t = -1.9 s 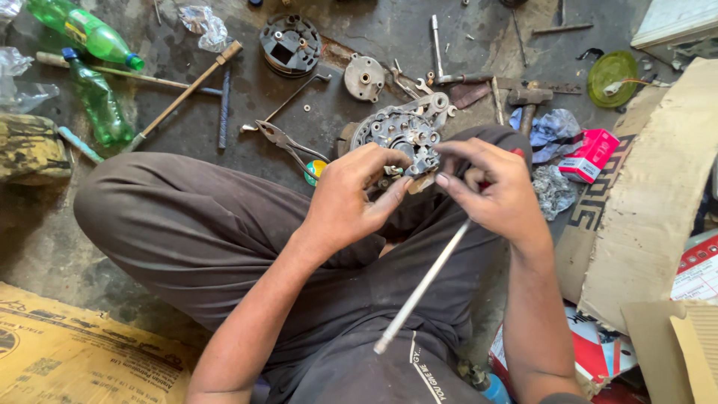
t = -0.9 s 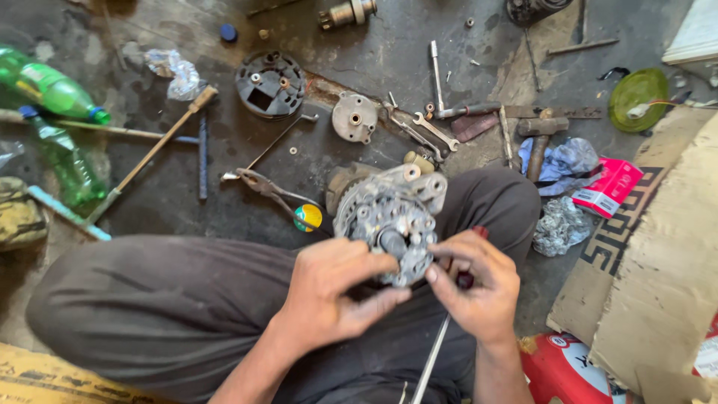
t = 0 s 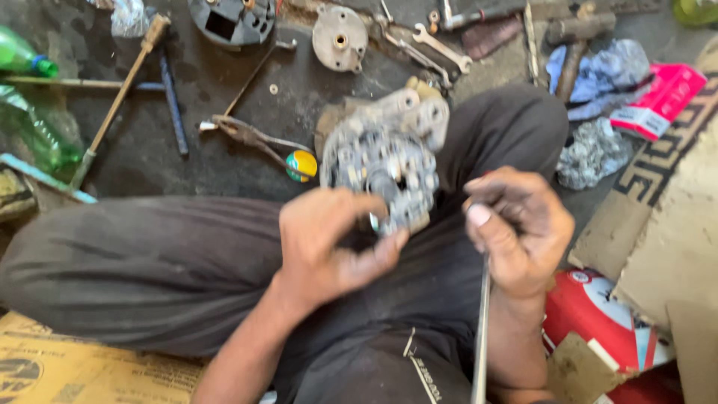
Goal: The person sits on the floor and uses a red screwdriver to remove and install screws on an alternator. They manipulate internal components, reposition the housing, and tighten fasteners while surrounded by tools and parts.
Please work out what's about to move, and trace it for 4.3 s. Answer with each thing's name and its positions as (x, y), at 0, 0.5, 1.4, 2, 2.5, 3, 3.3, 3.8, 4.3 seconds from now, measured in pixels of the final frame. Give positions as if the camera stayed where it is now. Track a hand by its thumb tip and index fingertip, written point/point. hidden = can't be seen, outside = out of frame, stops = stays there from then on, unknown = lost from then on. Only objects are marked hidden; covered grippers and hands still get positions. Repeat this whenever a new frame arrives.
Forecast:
grey metal alternator: (381, 163) (391, 190) (379, 179) (393, 155) (393, 156) (397, 142) stops
long red-handled screwdriver: (486, 281) (415, 315) (398, 331) stops
left hand: (400, 231)/(379, 212) (401, 158)/(377, 143) (384, 78)/(335, 95) (421, 58)/(405, 29) (418, 54)/(403, 27) (421, 49)/(403, 23) (422, 50)/(406, 22) (422, 52)/(404, 26) (418, 56)/(403, 28)
right hand: (478, 206)/(480, 186) (405, 259)/(412, 236) (402, 160)/(459, 133) (407, 155)/(448, 146) (408, 148)/(449, 136) (412, 142)/(450, 123) stops

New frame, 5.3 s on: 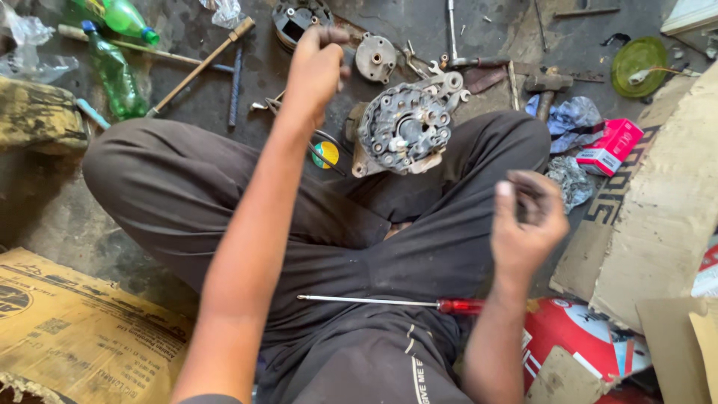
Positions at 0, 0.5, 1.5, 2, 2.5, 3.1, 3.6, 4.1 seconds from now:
left hand: (342, 49)/(351, 36) (418, 18)/(409, 15) (384, 42)/(383, 21) (388, 182)/(379, 135) (417, 195)/(389, 139) (421, 189)/(410, 124) (415, 198)/(414, 161) (411, 201)/(428, 166)
right hand: (503, 184)/(521, 177) (496, 203)/(504, 205) (507, 187)/(517, 185) (459, 160)/(463, 144) (437, 178)/(447, 162) (539, 95)/(536, 98) (484, 24)/(482, 14) (489, 108)/(510, 99)

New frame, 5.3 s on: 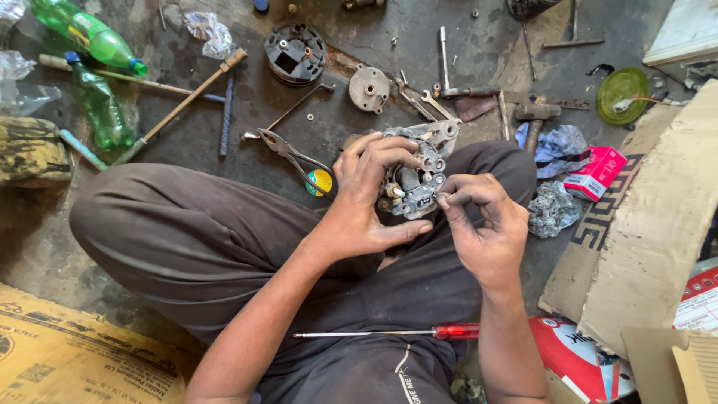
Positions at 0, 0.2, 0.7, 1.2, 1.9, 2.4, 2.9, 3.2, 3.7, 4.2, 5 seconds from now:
grey metal alternator: (415, 171) (417, 169) (417, 173) (414, 169) (419, 155) stops
long red-handled screwdriver: (390, 333) (390, 333) (390, 333) (390, 333) (436, 318) (586, 333) (661, 273) (653, 267) (640, 301) (652, 302) (655, 289)
left hand: (428, 229)/(411, 159) (424, 222)/(419, 175) (428, 226)/(427, 199) (421, 221)/(419, 190) (432, 194)/(426, 171) (440, 189)/(437, 162) (448, 189)/(442, 162) (450, 182)/(440, 165) (449, 182)/(442, 165) (449, 191)/(440, 165) (446, 189)/(449, 150)
right hand: (442, 199)/(458, 195) (448, 202)/(469, 193) (446, 206)/(468, 199) (510, 186)/(520, 183) (498, 322)/(533, 298) outside/(687, 301) outside outside outside outside/(709, 154) (617, 197)/(614, 188)

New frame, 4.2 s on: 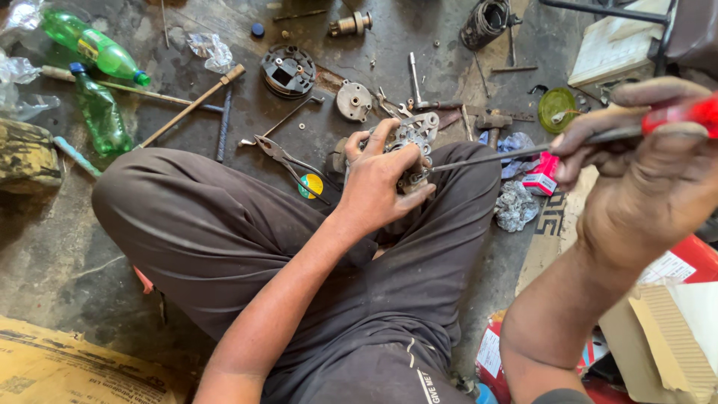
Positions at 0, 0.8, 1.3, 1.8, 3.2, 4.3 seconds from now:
grey metal alternator: (404, 149) (406, 146) (407, 144) (406, 143) (433, 141) (433, 141)
long red-handled screwdriver: (600, 137) (605, 157) (610, 144) (601, 154) (585, 134) (582, 160)
left hand: (429, 189)/(419, 166) (427, 187)/(427, 151) (422, 190)/(434, 150) (423, 190)/(433, 152) (468, 169)/(496, 141) (472, 187)/(483, 148)
right hand: (693, 151)/(626, 123) (568, 157)/(564, 153) (546, 155)/(573, 133) (549, 163)/(565, 145) (519, 169)/(528, 136) (503, 147)/(538, 137)

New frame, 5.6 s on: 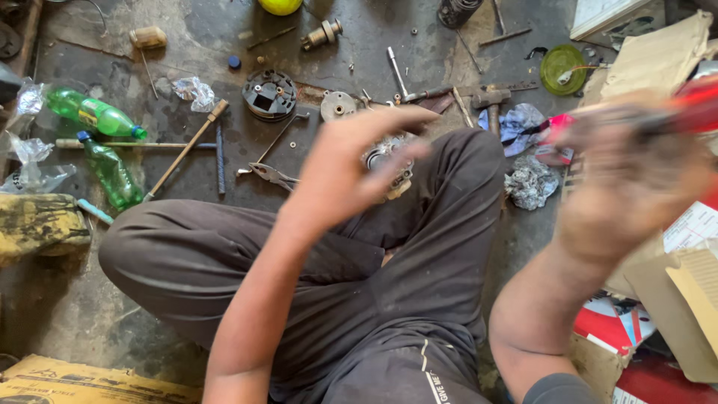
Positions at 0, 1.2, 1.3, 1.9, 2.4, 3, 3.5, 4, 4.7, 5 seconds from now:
grey metal alternator: (387, 163) (391, 170) (391, 170) (397, 156) stops
long red-handled screwdriver: (639, 123) (490, 80) (508, 156) (407, 216) (447, 178) (438, 186) (448, 192) (593, 180) (570, 173) (574, 184)
left hand: (421, 151)/(427, 115) (396, 221)/(383, 195) (396, 220)/(384, 193) (396, 204)/(390, 185) (405, 204)/(394, 181) (406, 203)/(396, 180) (407, 202)/(396, 178) (407, 196)/(395, 180) stops
right hand: (598, 123)/(591, 121) (457, 90)/(462, 80) (456, 153)/(467, 150) (408, 208)/(400, 190) (425, 184)/(426, 175) (418, 187)/(421, 178) (429, 191)/(434, 180) (703, 202)/(637, 181) (645, 176)/(610, 160) (628, 187)/(598, 170)

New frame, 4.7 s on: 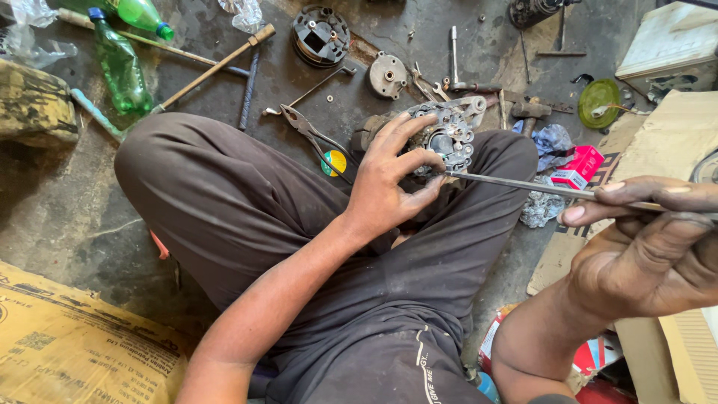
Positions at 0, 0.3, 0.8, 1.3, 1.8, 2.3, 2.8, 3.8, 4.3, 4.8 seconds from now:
grey metal alternator: (442, 138) (442, 137) (435, 136) (432, 134) (434, 134) (437, 117) hidden hidden hidden hidden
long red-handled screwdriver: (623, 202) (624, 213) (603, 187) (596, 176) (587, 190) (591, 179) (592, 180) (609, 172) (613, 182) (606, 188)
left hand: (439, 181)/(436, 165) (438, 182)/(434, 165) (425, 179)/(424, 163) (421, 175)/(419, 158) (403, 176)/(420, 155) (506, 187)/(519, 162) (507, 188)/(512, 156) (531, 186)/(557, 152) (525, 194)/(553, 166) (513, 194)/(535, 168)
right hand: (706, 223)/(661, 200) (685, 229)/(650, 206) (565, 173)/(610, 170) (544, 177)/(574, 162) (538, 191)/(561, 164) (533, 183)/(564, 157) (541, 173)/(588, 164) (586, 190)/(616, 151) (582, 184)/(603, 152) (582, 197)/(585, 165)

